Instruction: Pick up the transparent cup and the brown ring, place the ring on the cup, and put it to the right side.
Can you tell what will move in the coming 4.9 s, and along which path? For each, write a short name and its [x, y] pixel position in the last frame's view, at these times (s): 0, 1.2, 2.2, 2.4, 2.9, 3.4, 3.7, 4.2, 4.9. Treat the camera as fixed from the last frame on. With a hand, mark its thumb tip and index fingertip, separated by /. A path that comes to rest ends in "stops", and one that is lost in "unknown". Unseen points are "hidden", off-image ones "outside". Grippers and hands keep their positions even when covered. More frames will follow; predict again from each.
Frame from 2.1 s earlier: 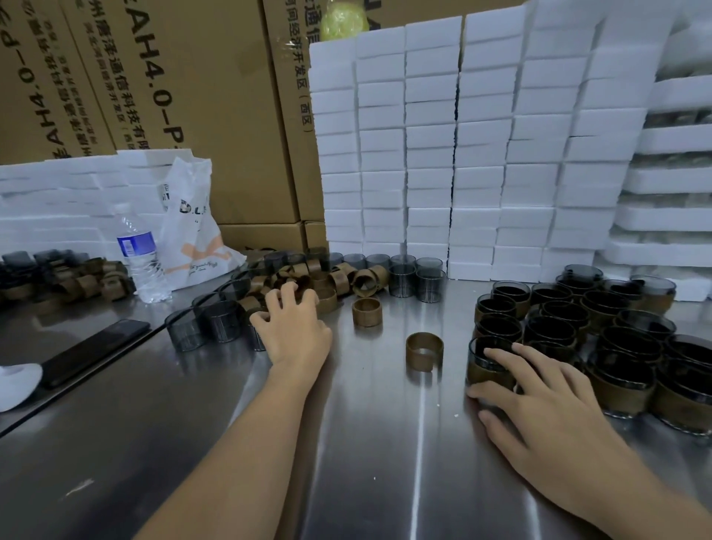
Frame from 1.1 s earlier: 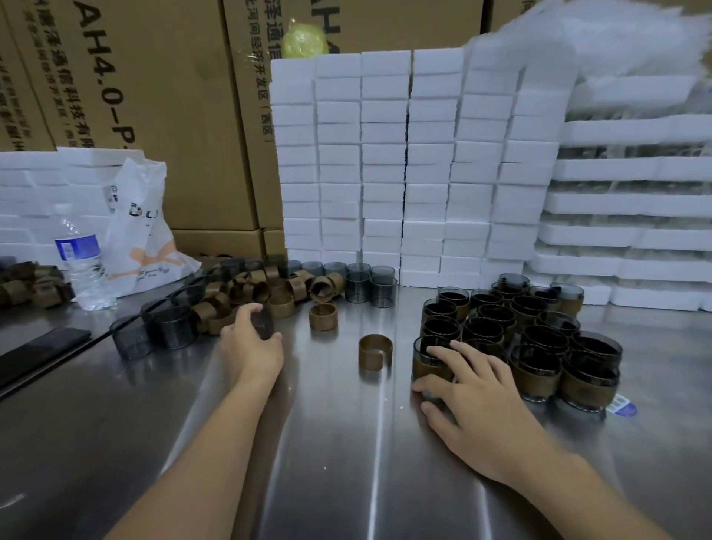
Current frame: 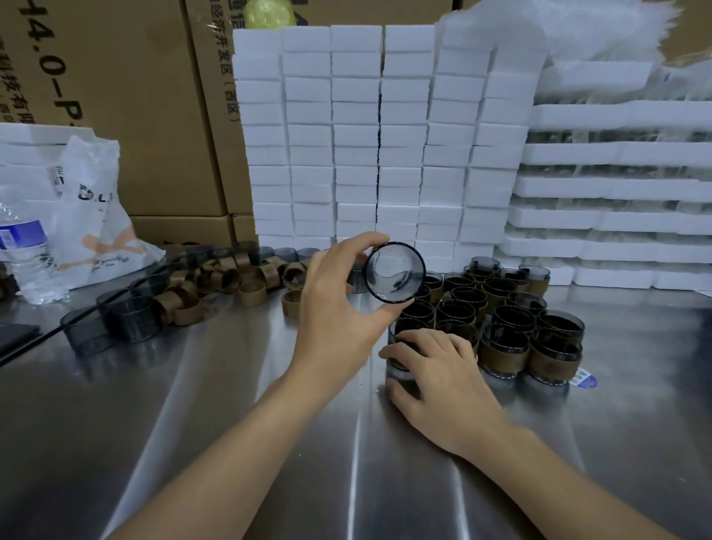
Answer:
smoky transparent cup: [392, 272] [393, 269] [419, 302] [424, 292] [422, 294] [427, 301] [438, 304] [441, 315] [433, 326]
brown ring: [348, 337] [348, 337] [348, 337] [348, 337] [348, 337] [348, 337] [353, 327] [361, 312] [402, 333]
left hand: [408, 297]/[386, 238] [392, 257]/[414, 278] [429, 299]/[432, 294] [422, 292]/[430, 290] [426, 284]/[437, 289] [420, 305]/[437, 272] [374, 316]/[371, 269] [373, 321]/[347, 296] [399, 319]/[400, 293]
right hand: [389, 382]/[381, 356] [384, 383]/[375, 352] [407, 335]/[434, 252] [397, 334]/[401, 282] [433, 297]/[400, 295] [430, 298]/[402, 309] [439, 297]/[427, 306] [415, 316]/[458, 296] [387, 357]/[420, 290]

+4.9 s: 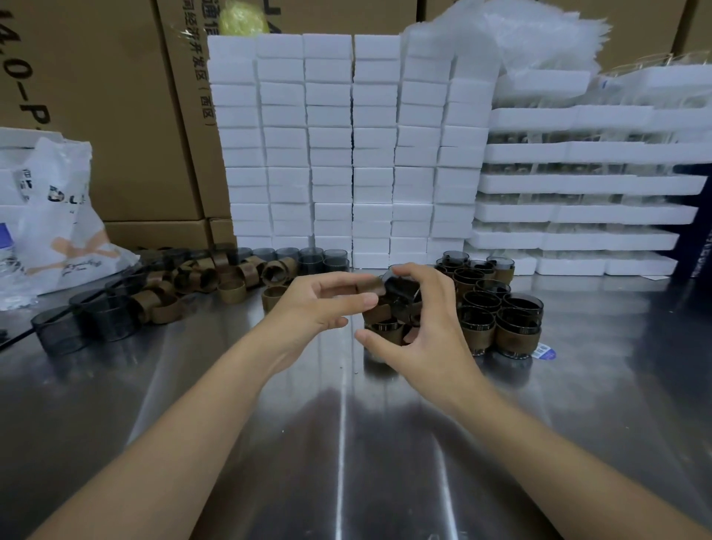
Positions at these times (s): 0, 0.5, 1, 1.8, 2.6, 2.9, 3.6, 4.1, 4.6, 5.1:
smoky transparent cup: [403, 296] [408, 307] [406, 318] [397, 277] [389, 277] [383, 280] [409, 314] [405, 344] [403, 340] [403, 355]
brown ring: [376, 308] [381, 311] [399, 326] [403, 280] [389, 276] [383, 279] [406, 322] [404, 354] [400, 351] [402, 360]
brown ring: [233, 291] [233, 291] [233, 291] [233, 291] [233, 291] [233, 291] [233, 291] [247, 276] [260, 262] [384, 278]
left hand: [374, 298]/[375, 276] [386, 270]/[393, 303] [390, 285]/[403, 308] [374, 257]/[394, 264] [363, 254]/[420, 281] [361, 254]/[417, 279] [326, 254]/[338, 271] [240, 295]/[237, 277] [282, 271]/[262, 249] [397, 309]/[381, 257]
right hand: [364, 332]/[392, 271] [364, 315]/[399, 282] [377, 331]/[393, 280] [404, 305]/[424, 252] [381, 307]/[408, 257] [374, 310]/[401, 258] [396, 334]/[396, 282] [399, 359]/[385, 317] [394, 349]/[381, 321] [395, 319]/[389, 260]

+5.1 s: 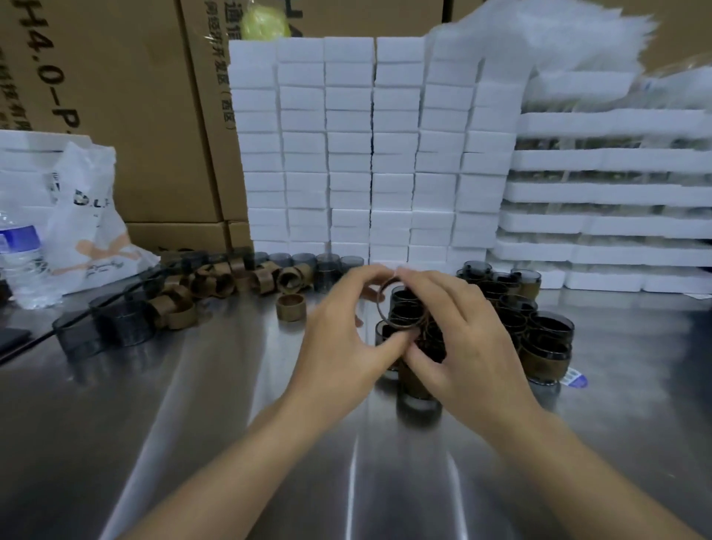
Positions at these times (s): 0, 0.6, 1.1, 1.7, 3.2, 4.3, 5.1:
brown ring: [400, 303] [431, 316] [417, 323] [415, 329] [433, 310] [415, 335] [419, 328]
smoky transparent cup: [80, 334] [80, 334] [64, 334] [71, 334] [384, 287] [385, 288] [364, 292]
left hand: [413, 331]/[398, 276] [183, 326]/[141, 295] [150, 343]/[119, 315] [81, 337]/[60, 315] [395, 315]/[368, 253] [360, 272]/[404, 314] [373, 281]/[384, 280]
right hand: [411, 340]/[407, 278] [422, 341]/[434, 325] [409, 349]/[422, 335] [406, 351]/[419, 339] [407, 317]/[405, 296] [385, 326]/[378, 273] [383, 327]/[389, 261]

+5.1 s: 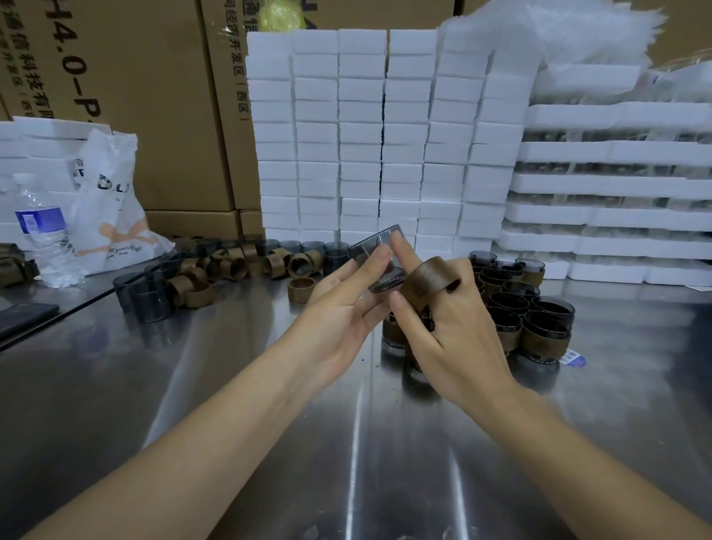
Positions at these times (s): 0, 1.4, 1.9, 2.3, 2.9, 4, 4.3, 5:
brown ring: [431, 282] [455, 283] [462, 283] [453, 282] [444, 281] [406, 301] [416, 297] [436, 293]
smoky transparent cup: [379, 259] [410, 264] [416, 270] [401, 283] [376, 286] [379, 305] [375, 296] [403, 297]
left hand: [386, 254]/[395, 258] [368, 248]/[418, 265] [429, 298]/[432, 249] [400, 265]/[396, 235] [377, 277]/[363, 276] [384, 284]/[382, 285] [414, 309]/[380, 273] [436, 321]/[417, 275]
right hand: [394, 296]/[401, 234] [419, 263]/[402, 273] [417, 266]/[404, 281] [410, 274]/[403, 291] [422, 279]/[409, 286] [404, 324]/[413, 290] [410, 321]/[410, 288] [438, 253]/[410, 271]

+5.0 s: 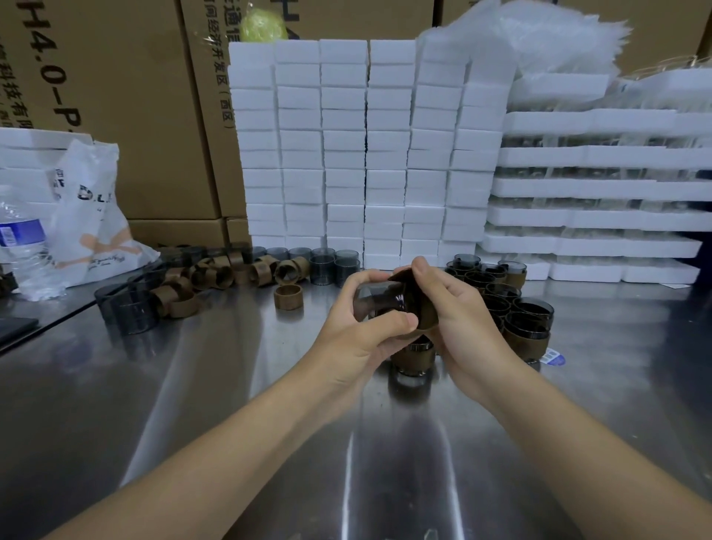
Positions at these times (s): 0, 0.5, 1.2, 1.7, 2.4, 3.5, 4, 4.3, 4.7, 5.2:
brown ring: [416, 298] [386, 286] [386, 293] [405, 286] [399, 290] [372, 295] [374, 293] [380, 293] [472, 309] [463, 356]
smoky transparent cup: [384, 303] [383, 280] [377, 288] [392, 285] [389, 291] [372, 298] [374, 294] [380, 294] [473, 304] [465, 348]
left hand: [416, 326]/[398, 281] [389, 261]/[406, 273] [358, 280]/[381, 257] [365, 266]/[389, 249] [401, 280]/[387, 270] [356, 262]/[406, 298] [360, 266]/[412, 287] [358, 266]/[416, 291] [349, 291]/[360, 297] [391, 344]/[396, 337]
right hand: [417, 259]/[391, 277] [420, 258]/[394, 267] [374, 302]/[388, 266] [379, 303]/[404, 242] [374, 324]/[389, 268] [359, 329]/[374, 259] [363, 325]/[374, 259] [377, 311]/[384, 280] [458, 303]/[494, 307] [451, 363]/[471, 341]

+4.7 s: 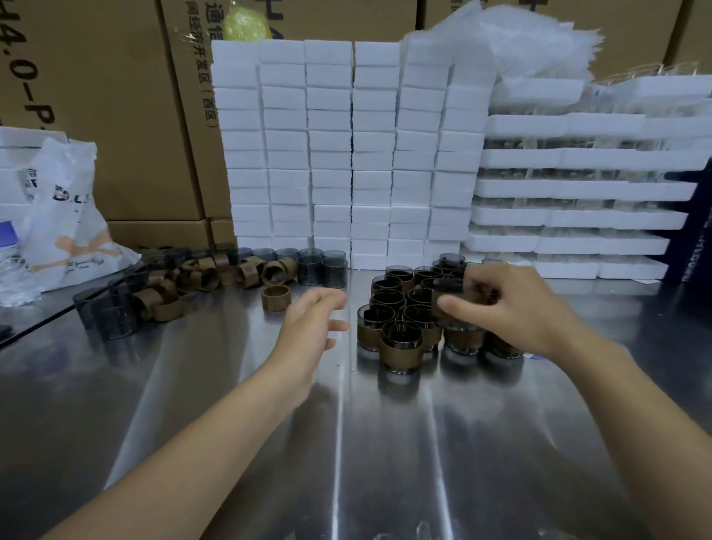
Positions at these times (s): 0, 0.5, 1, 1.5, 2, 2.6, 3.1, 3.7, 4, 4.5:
smoky transparent cup: [402, 349] [402, 349] [411, 347] [409, 325] [404, 315] [400, 317] [400, 317] [400, 317] [400, 317] hidden
brown ring: [402, 355] [402, 355] [416, 354] [412, 331] [403, 321] [400, 322] [400, 322] [400, 322] [400, 322] hidden
brown ring: [458, 306] [451, 353] [451, 340] [443, 326] [440, 318] [436, 319] [436, 319] hidden hidden hidden
smoky transparent cup: [459, 302] [452, 345] [452, 332] [443, 319] [441, 311] [437, 312] [437, 312] hidden hidden hidden
smoky transparent cup: [116, 317] [116, 317] [116, 317] [116, 317] [116, 317] [215, 312] [294, 309] [392, 257] [402, 261] [398, 264]
cluster of smoky cups with brown rings: [428, 306] [428, 306] [443, 303] [447, 292] [443, 287] [482, 291] stops
left hand: [339, 291]/[349, 296] [380, 343]/[385, 336] [440, 372]/[401, 293] [427, 331]/[394, 288] [389, 309]/[387, 274] [161, 309]/[117, 304] [322, 318]/[295, 301] [408, 279]/[382, 233] [411, 285]/[393, 235] [376, 239]/[425, 285]
right hand: [445, 301]/[480, 304] [438, 360]/[458, 338] [431, 336]/[461, 282] [433, 328]/[446, 288] [440, 334]/[441, 290] [437, 339]/[440, 298] [434, 332]/[438, 291] [412, 302]/[417, 259] [414, 305]/[420, 258] [398, 303]/[413, 242]

